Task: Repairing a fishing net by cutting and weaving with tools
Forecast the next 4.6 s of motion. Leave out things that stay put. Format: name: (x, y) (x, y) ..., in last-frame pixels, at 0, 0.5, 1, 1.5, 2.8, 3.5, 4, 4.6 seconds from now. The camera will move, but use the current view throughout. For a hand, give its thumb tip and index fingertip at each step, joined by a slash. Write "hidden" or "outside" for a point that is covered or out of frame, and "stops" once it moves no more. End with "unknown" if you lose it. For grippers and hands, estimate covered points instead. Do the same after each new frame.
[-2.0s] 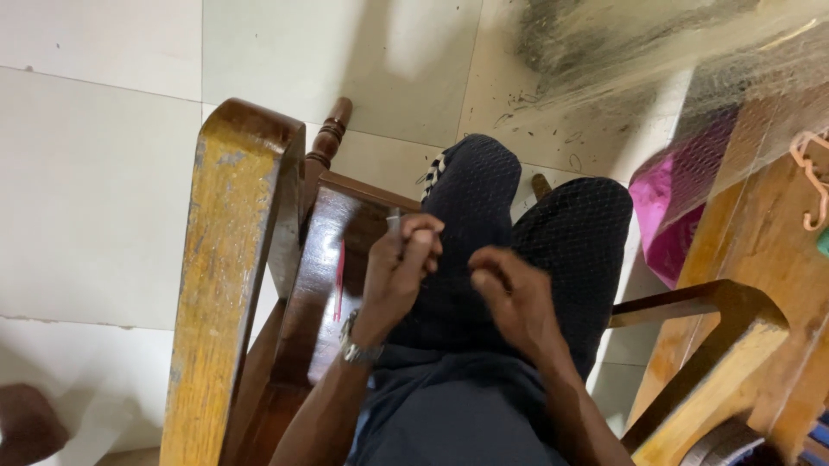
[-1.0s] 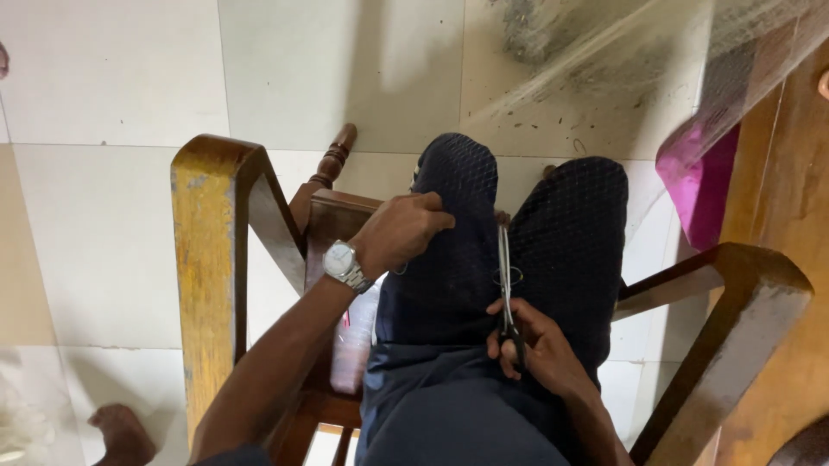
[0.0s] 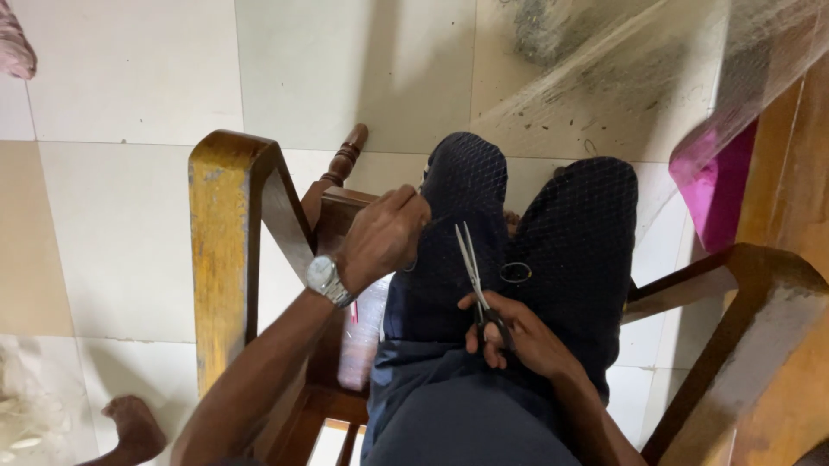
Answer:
black-handled metal scissors: (481, 298) (464, 299) (455, 298) (438, 274) outside (755, 364) stops
pink netting needle: (354, 311) (354, 311) (354, 311) (354, 311) (353, 285) (473, 245) (558, 313) (651, 272)
translucent fishing net: (615, 65) (592, 56) (578, 36) (577, 35) outside stops
left hand: (419, 217)/(422, 221) (419, 236)/(421, 235) (414, 242)/(419, 242) (413, 240)/(414, 240) (362, 287)/(357, 292) (471, 265)/(479, 241) (554, 320)/(559, 322) (555, 325)/(559, 331)
right hand: (483, 325)/(459, 306) (464, 328)/(450, 312) (452, 325)/(443, 309) (441, 303)/(435, 279) (821, 366)/outside (721, 395)/(770, 374) (681, 375)/(672, 344) (656, 266)/(629, 258)

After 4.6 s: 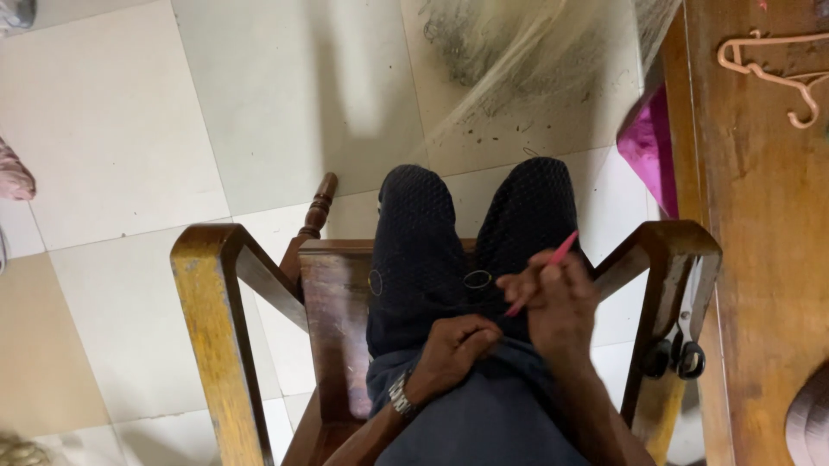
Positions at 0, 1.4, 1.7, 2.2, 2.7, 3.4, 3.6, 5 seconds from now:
pink netting needle: (543, 273) (549, 232) (511, 238) (512, 240) (476, 257) (472, 263) (475, 261) (483, 242)
translucent fishing net: (531, 58) (546, 54) (553, 58) (551, 53) (524, 62) (526, 69) (529, 63) (512, 54)
left hand: (493, 331)/(499, 334) (456, 297)/(460, 294) (420, 274)/(425, 276) (438, 249)/(439, 257) (433, 271)/(438, 279) (430, 265)/(435, 266) (425, 257)/(440, 261) (424, 258)/(414, 253)
right hand: (545, 268)/(528, 263) (537, 228)/(521, 210) (509, 234)/(494, 215) (505, 241)/(495, 228) (487, 250)/(476, 252) (482, 255)/(477, 256) (486, 254)/(480, 254) (483, 235)/(483, 229)

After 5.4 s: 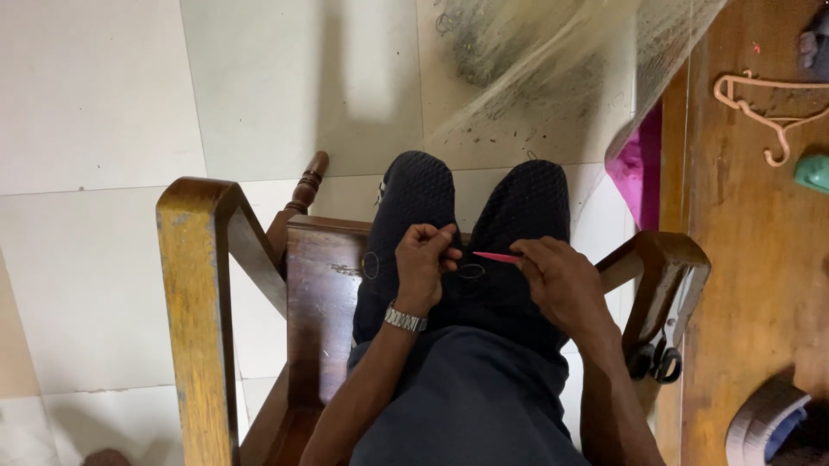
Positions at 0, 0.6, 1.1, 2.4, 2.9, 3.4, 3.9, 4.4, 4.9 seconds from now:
pink netting needle: (510, 259) (500, 243) (504, 252) (401, 271) (361, 322) (335, 321) (311, 345) (299, 358) (349, 295)
left hand: (450, 236)/(437, 235) (448, 239)/(430, 237) (453, 231)/(435, 229) (432, 256)/(426, 263) (455, 266)/(450, 253) (453, 266)/(446, 256) (453, 266)/(448, 256) (452, 266)/(448, 256) (448, 275)/(443, 263)
right hand: (517, 256)/(512, 250) (506, 239)/(500, 231) (512, 251)/(504, 240) (418, 262)/(424, 260) (401, 273)/(408, 252) (334, 298)/(338, 291) (299, 358)/(298, 357) (282, 373)/(281, 371) (327, 306)/(315, 309)

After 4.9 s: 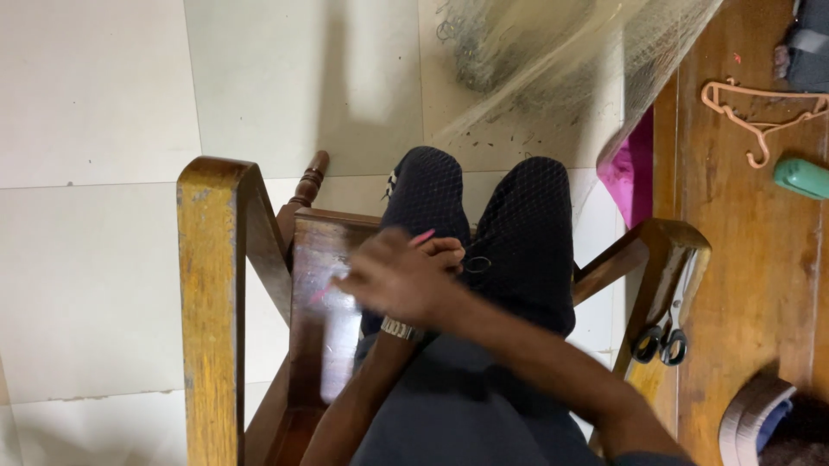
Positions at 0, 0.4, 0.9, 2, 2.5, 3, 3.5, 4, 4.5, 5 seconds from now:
pink netting needle: (373, 268) (486, 234) (483, 242) (469, 215) (492, 209) (460, 282) (458, 332) (426, 345) (434, 336) (417, 341)
right hand: (352, 278)/(339, 282) (500, 236)/(486, 230) (497, 240)/(486, 241) (451, 219)/(454, 226) (475, 227)/(476, 229) (455, 284)/(437, 274) (474, 320)/(451, 323) (442, 335)/(424, 333) (452, 329)/(432, 326) (431, 330)/(414, 328)

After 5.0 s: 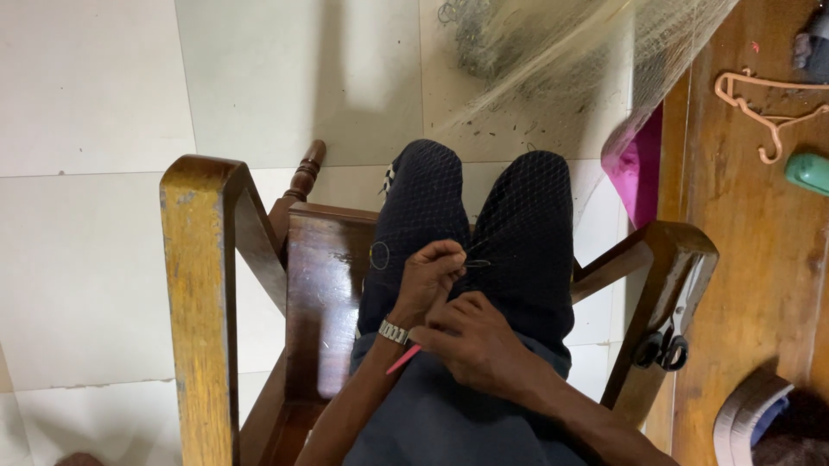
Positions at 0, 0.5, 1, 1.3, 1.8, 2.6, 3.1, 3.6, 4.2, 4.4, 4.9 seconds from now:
pink netting needle: (414, 349) (334, 299) (344, 266) (341, 266) (452, 353) (571, 314) (559, 317) (526, 270) (470, 256) (436, 265) (354, 324)
translucent fishing net: (580, 58) (577, 58) (581, 51) (582, 52) (586, 52) (598, 50) (596, 52) (592, 55) (570, 63) (569, 60) (574, 70)
left hand: (463, 258)/(458, 249) (465, 260)/(459, 250) (454, 253)/(451, 246) (447, 243)/(445, 238) (450, 223)/(445, 217) (464, 201)/(459, 217) (469, 209)/(452, 212) (456, 254)/(438, 245) (454, 270)/(437, 264) (455, 272)/(439, 261) (455, 272)/(445, 247)
right hand: (429, 337)/(411, 336) (355, 313)/(336, 314) (355, 296)/(339, 296) (355, 289)/(342, 289) (462, 349)/(446, 335) (566, 318)/(555, 304) (556, 322)/(546, 307) (536, 282)/(528, 265) (483, 249)/(479, 253) (445, 261)/(444, 261) (372, 295)/(376, 291)

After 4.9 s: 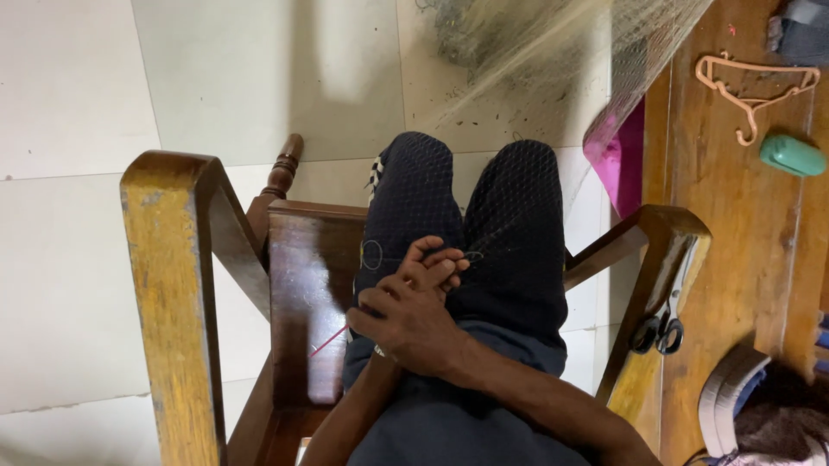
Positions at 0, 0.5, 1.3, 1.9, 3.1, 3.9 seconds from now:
pink netting needle: (347, 328) (328, 310) (297, 329) (297, 330) (419, 235) (505, 201)
left hand: (448, 266)/(436, 241) (460, 256)/(437, 244) (457, 252)/(437, 244) (452, 256)/(435, 248) (445, 247)/(426, 251) (454, 248)/(425, 256)
right hand: (365, 296)/(369, 291) (338, 291)/(346, 293) (308, 317)/(307, 317) (323, 300)/(318, 309) (423, 238)/(422, 231) (504, 214)/(482, 209)

